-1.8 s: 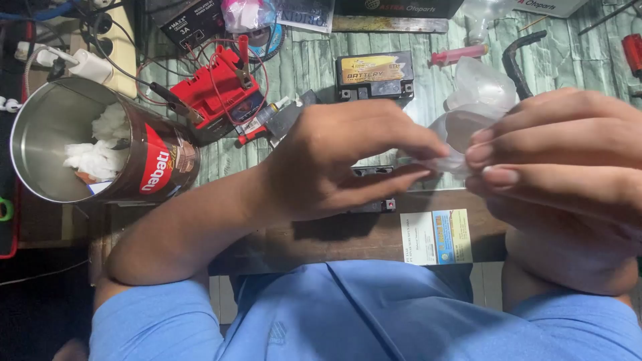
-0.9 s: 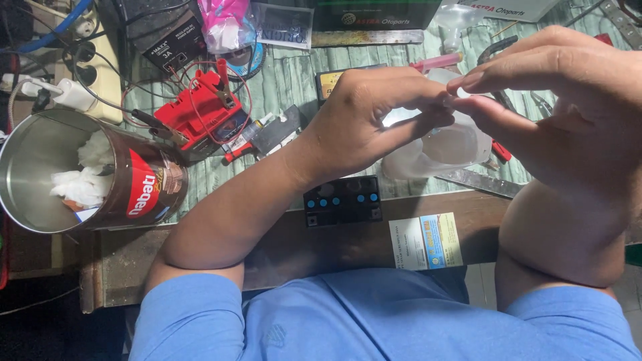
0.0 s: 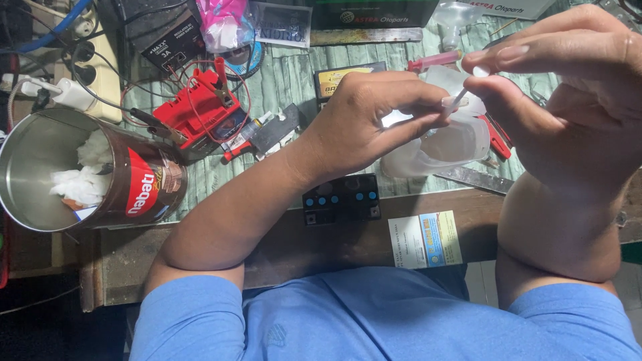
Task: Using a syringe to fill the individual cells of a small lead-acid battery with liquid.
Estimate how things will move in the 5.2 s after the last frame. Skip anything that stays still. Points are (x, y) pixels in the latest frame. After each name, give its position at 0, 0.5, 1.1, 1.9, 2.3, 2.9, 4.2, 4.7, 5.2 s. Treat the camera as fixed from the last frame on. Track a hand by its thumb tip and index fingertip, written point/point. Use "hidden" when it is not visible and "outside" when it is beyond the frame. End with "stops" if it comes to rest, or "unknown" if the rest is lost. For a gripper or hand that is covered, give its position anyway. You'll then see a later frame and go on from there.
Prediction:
thin clear syringe: (452, 105) (456, 110) (456, 111) (459, 98) (496, 88) hidden (373, 182) (370, 183) (366, 184)
left hand: (445, 122)/(449, 109) (447, 129)/(448, 113) (445, 131)/(448, 115) (448, 124)/(444, 108) (432, 115)/(425, 96) (324, 143)/(331, 139) (310, 157)/(320, 141) (312, 158)/(322, 144) (312, 160)/(323, 147)
right hand: (458, 73)/(510, 62) (491, 63)/(543, 60) (501, 68)/(555, 60) (456, 112)/(490, 53) (498, 82)/(523, 40) unknown

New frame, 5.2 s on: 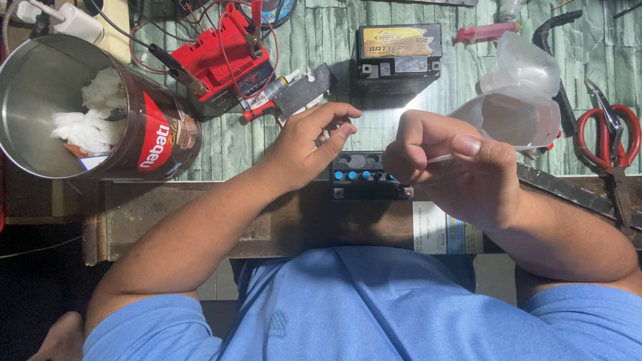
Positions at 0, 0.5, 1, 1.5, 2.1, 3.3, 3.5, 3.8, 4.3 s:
thin clear syringe: (426, 162) (421, 161) hidden hidden (499, 148) hidden hidden (516, 88) (522, 84)
left hand: (347, 129)/(358, 117) (346, 128)/(359, 118) (346, 129)/(359, 119) (346, 129)/(358, 121) (340, 118)/(349, 114) (517, 106)/(541, 34) (509, 101)/(512, 84) (504, 104)/(512, 95) (510, 104)/(517, 96)
right hand: (458, 143)/(428, 167) (432, 146)/(417, 160) (416, 149)/(408, 155) (412, 154)/(406, 157) (534, 146)/(492, 156) (539, 82)/(518, 64) (518, 77)/(514, 69) (512, 74)/(530, 60) (509, 54)/(564, 34)

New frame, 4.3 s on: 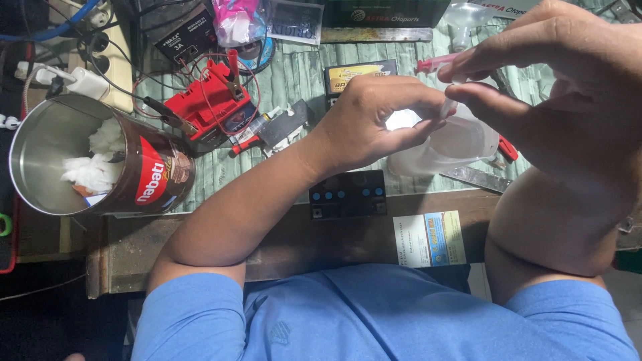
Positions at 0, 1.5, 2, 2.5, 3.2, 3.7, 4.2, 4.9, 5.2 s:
thin clear syringe: (447, 106) (451, 108) (459, 105) (410, 172) (370, 182) (363, 182) (359, 180) stops
left hand: (444, 122)/(449, 116) (446, 124)/(443, 118) (446, 123)/(450, 105) (394, 182)/(396, 170) (359, 193)/(350, 186) (357, 191)/(353, 185) (351, 189)/(356, 185) (350, 189)/(350, 179) (352, 187)/(350, 179)
right hand: (431, 84)/(466, 67) (440, 79)/(475, 66) (465, 119)/(506, 86) (476, 173)/(475, 155) (391, 186)/(390, 185) (375, 188)/(387, 184) (369, 185)/(379, 180) (363, 188)/(362, 175) (362, 179)/(360, 169)

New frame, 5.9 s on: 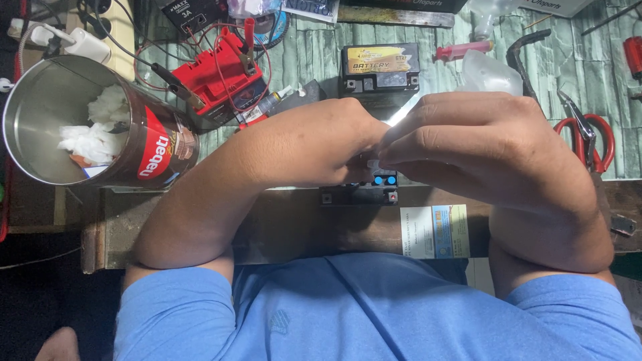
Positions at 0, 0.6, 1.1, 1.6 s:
left hand: (363, 172)/(367, 168) (365, 175)/(367, 165) (365, 176)/(367, 166) (351, 154)/(362, 156)
right hand: (384, 165)/(386, 158) (385, 162)/(386, 158) (384, 161)/(385, 158) (395, 148)/(400, 152)

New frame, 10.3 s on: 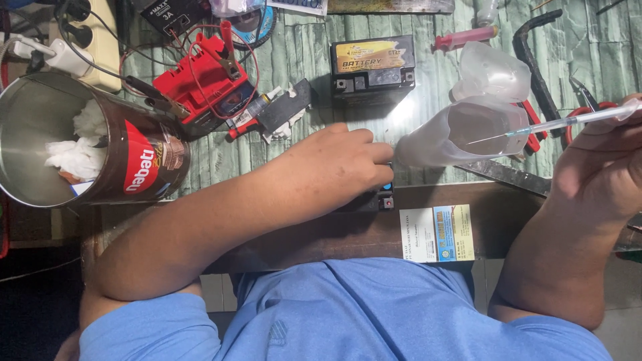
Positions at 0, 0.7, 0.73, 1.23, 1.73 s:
left hand: (362, 175)/(365, 187) (275, 181)/(271, 186) (273, 182)/(269, 189) (306, 163)/(303, 160) (350, 180)/(342, 191)

